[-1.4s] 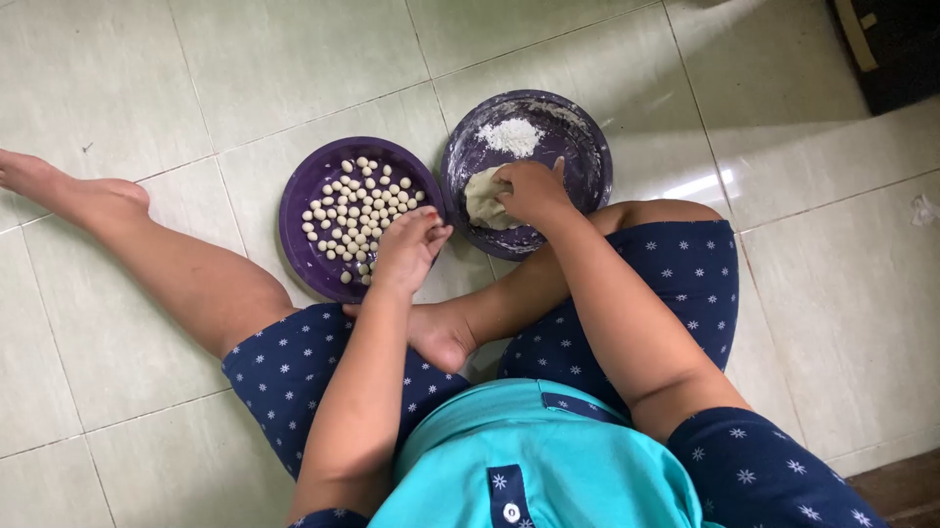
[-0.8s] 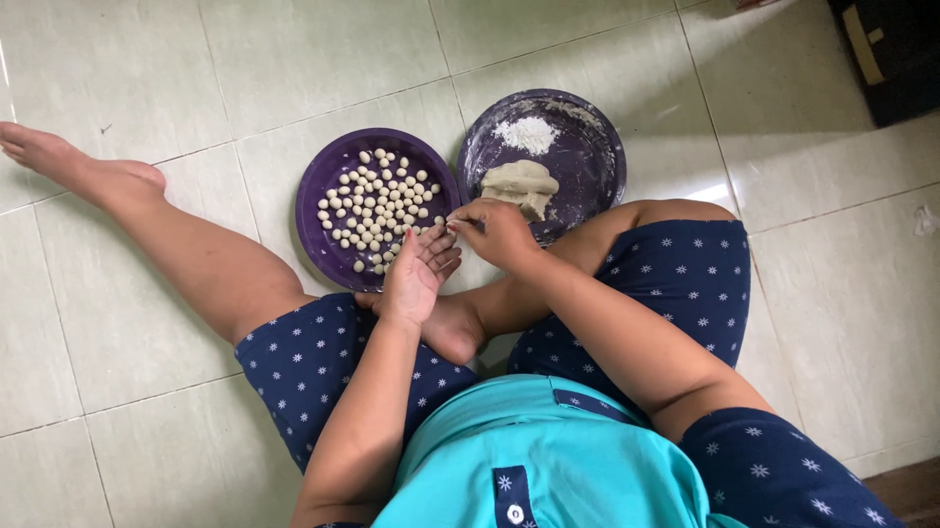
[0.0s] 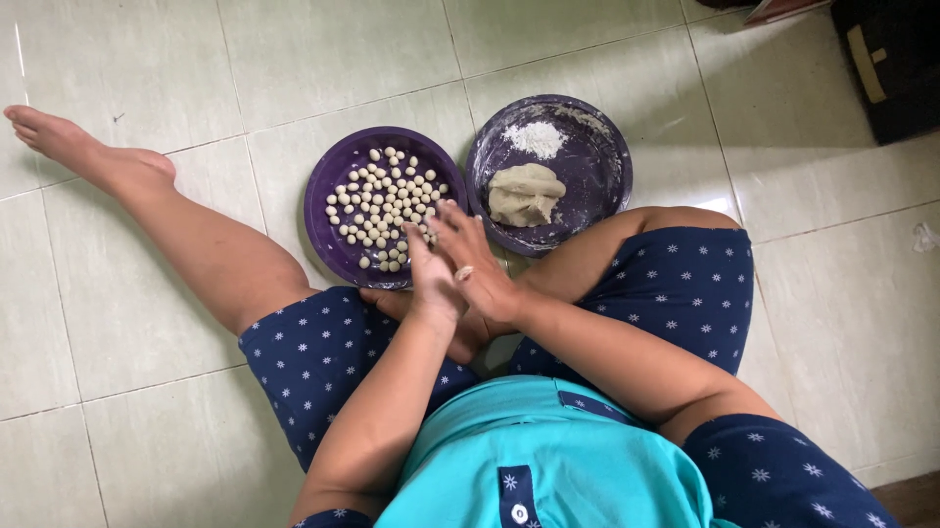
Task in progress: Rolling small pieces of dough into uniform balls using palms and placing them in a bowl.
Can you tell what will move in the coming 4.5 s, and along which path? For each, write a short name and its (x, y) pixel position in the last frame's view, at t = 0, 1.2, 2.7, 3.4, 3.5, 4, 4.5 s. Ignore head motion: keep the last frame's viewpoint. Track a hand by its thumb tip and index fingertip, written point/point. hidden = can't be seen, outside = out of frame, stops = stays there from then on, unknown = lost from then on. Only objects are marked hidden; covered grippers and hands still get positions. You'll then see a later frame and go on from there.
left hand: (401, 237)/(448, 214) (420, 245)/(444, 203) (413, 249)/(463, 206) (431, 247)/(448, 205) (420, 242)/(435, 201) (446, 256)/(451, 209) (438, 257)/(455, 206)
right hand: (462, 277)/(426, 219) (505, 211)/(461, 170) (508, 209)/(474, 167) (514, 208)/(478, 160) (504, 231)/(466, 178) (508, 214)/(470, 173) (513, 200)/(480, 158)

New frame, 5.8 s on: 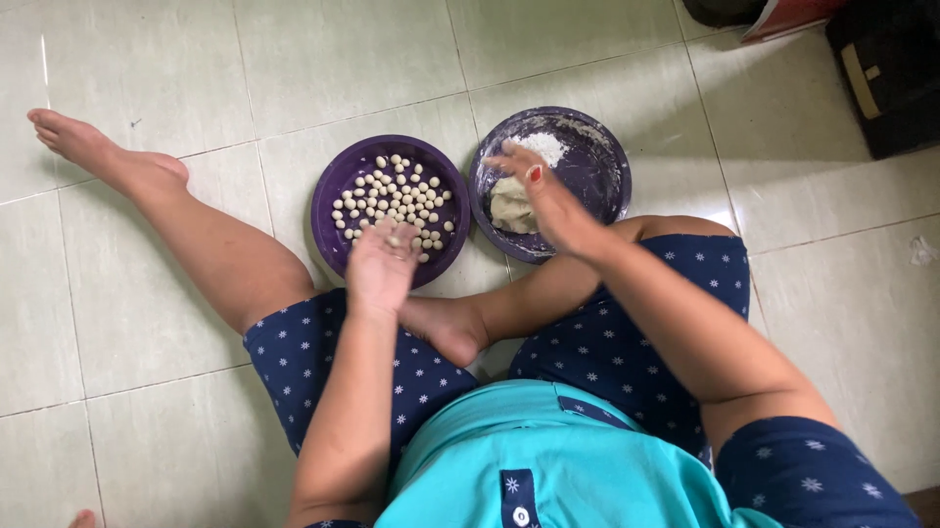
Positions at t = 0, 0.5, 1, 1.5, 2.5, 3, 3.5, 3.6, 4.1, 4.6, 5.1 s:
small dough ball: hidden hidden hidden hidden (484, 215) (422, 243) (426, 246) (438, 251) (442, 266) hidden hidden
left hand: (367, 222)/(388, 219) (333, 230)/(343, 216) (462, 236)/(461, 224) (505, 213)/(498, 201) (487, 218)/(484, 215) (408, 250)/(418, 236) (420, 250)/(422, 239) (435, 252)/(431, 242) (404, 251)/(449, 240) (407, 226)/(450, 213) (411, 235)/(445, 199)
right hand: (528, 149)/(496, 147) (530, 208)/(535, 168) (529, 208)/(522, 196) (534, 210)/(516, 200) (509, 213)/(499, 204) (514, 210)/(499, 183) (467, 243)/(467, 226) (457, 264)/(456, 241) (445, 270)/(447, 266) (461, 238)/(425, 199) (498, 243)/(456, 184)

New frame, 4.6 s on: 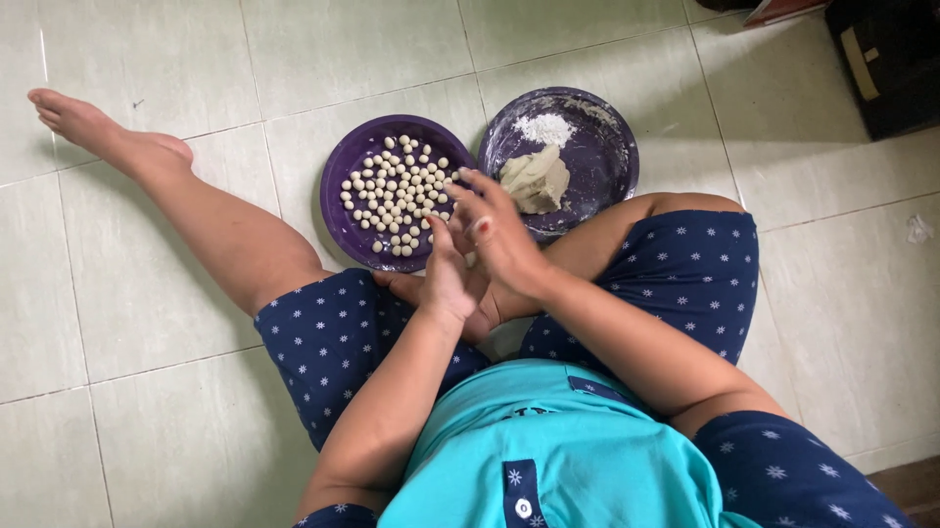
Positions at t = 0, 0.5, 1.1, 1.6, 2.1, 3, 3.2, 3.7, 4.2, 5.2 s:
left hand: (424, 215)/(466, 201) (434, 223)/(465, 187) (410, 234)/(436, 187) (432, 230)/(447, 195) (421, 233)/(447, 187) (452, 237)/(468, 189) (451, 236)/(464, 195) (450, 238)/(463, 201) (436, 230)/(459, 194) (411, 239)/(420, 212)
right hand: (485, 225)/(446, 187) (525, 230)/(478, 171) (529, 247)/(467, 193) (536, 212)/(493, 159) (519, 240)/(487, 176) (533, 192)/(491, 155) (540, 208)/(491, 158) (531, 200)/(490, 161) (520, 207)/(469, 166) (516, 237)/(458, 191)

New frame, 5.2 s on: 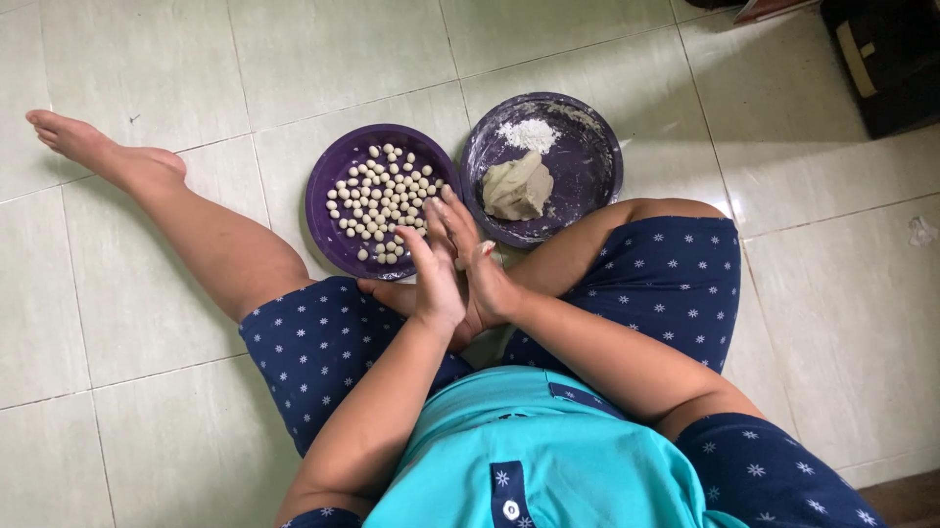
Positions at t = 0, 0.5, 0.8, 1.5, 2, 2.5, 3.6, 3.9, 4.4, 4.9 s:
large lump of dough: (517, 186) (517, 186) (517, 186) (517, 186) (505, 190) (500, 190) (538, 183) stops
small dough ball: (460, 264) (456, 263) (429, 256) (379, 243) hidden hidden hidden hidden hidden hidden
elongated roll of dough: hidden hidden hidden hidden hidden hidden (463, 190) (532, 187) (489, 214) (503, 193)
left hand: (388, 247)/(400, 220) (375, 238)/(430, 203) (403, 228)/(452, 204) (358, 224)/(371, 225) (366, 232)/(377, 226) (480, 221)/(475, 210) (414, 174)/(429, 135) (456, 216)/(486, 149) (425, 209)/(463, 150) (490, 196)/(501, 172)
right hand: (487, 245)/(432, 199) (475, 240)/(428, 204) (479, 241)/(419, 197) (465, 201)/(461, 165) (510, 200)/(503, 160) (506, 201)/(499, 179) (527, 211)/(472, 162) (545, 161)/(493, 123) (538, 178)/(490, 134) (508, 149)/(493, 134)

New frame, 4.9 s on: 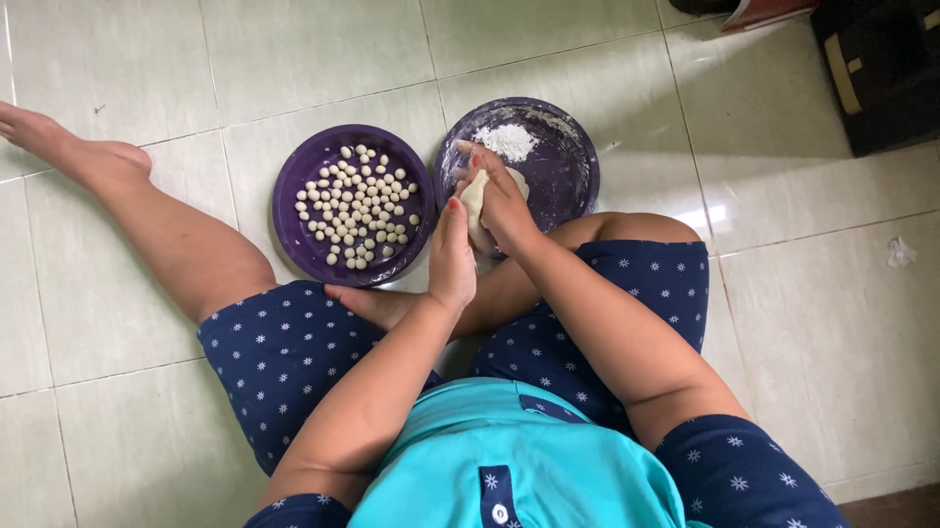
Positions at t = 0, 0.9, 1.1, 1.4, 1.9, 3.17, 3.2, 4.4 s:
elongated roll of dough: (474, 201) (436, 232) (421, 233) (486, 228) (419, 239) (449, 240) (446, 245) (361, 255)
left hand: (459, 204)/(472, 179) (357, 186)/(373, 153) (340, 185)/(363, 146) (441, 214)/(464, 176) (349, 183)/(364, 157) (393, 195)/(403, 162) (381, 193)/(395, 161) (398, 206)/(456, 199)
right hand: (481, 157)/(467, 141) (472, 221)/(426, 176) (446, 214)/(429, 181) (503, 135)/(472, 113) (434, 227)/(420, 176) (466, 185)/(443, 157) (461, 192)/(437, 162) (392, 300)/(376, 221)

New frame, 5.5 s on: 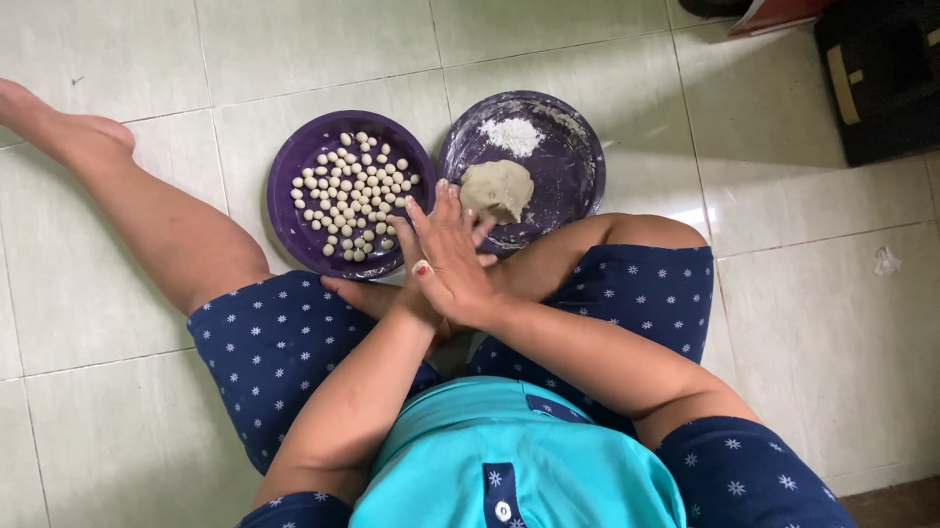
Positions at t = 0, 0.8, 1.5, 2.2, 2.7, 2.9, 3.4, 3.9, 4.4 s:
elongated roll of dough: hidden (424, 236) (451, 212) (487, 193) (476, 203) (476, 209) (473, 199) (488, 186) (488, 186)
small dough ball: hidden hidden hidden hidden hidden (455, 217) (390, 234) (428, 255) (414, 268)
left hand: (394, 208)/(445, 189) (353, 241)/(427, 191) (451, 179)/(466, 173) (469, 210)/(466, 197) (465, 214)/(461, 207) (451, 222)/(449, 215) (378, 237)/(389, 228) (427, 248)/(423, 248) (382, 226)/(429, 212)
right hand: (422, 249)/(415, 191) (438, 246)/(436, 186) (468, 234)/(457, 179) (509, 204)/(499, 167) (480, 212)/(470, 203) (474, 214)/(467, 207) (486, 212)/(467, 178) (433, 260)/(431, 248) (422, 261)/(410, 244)

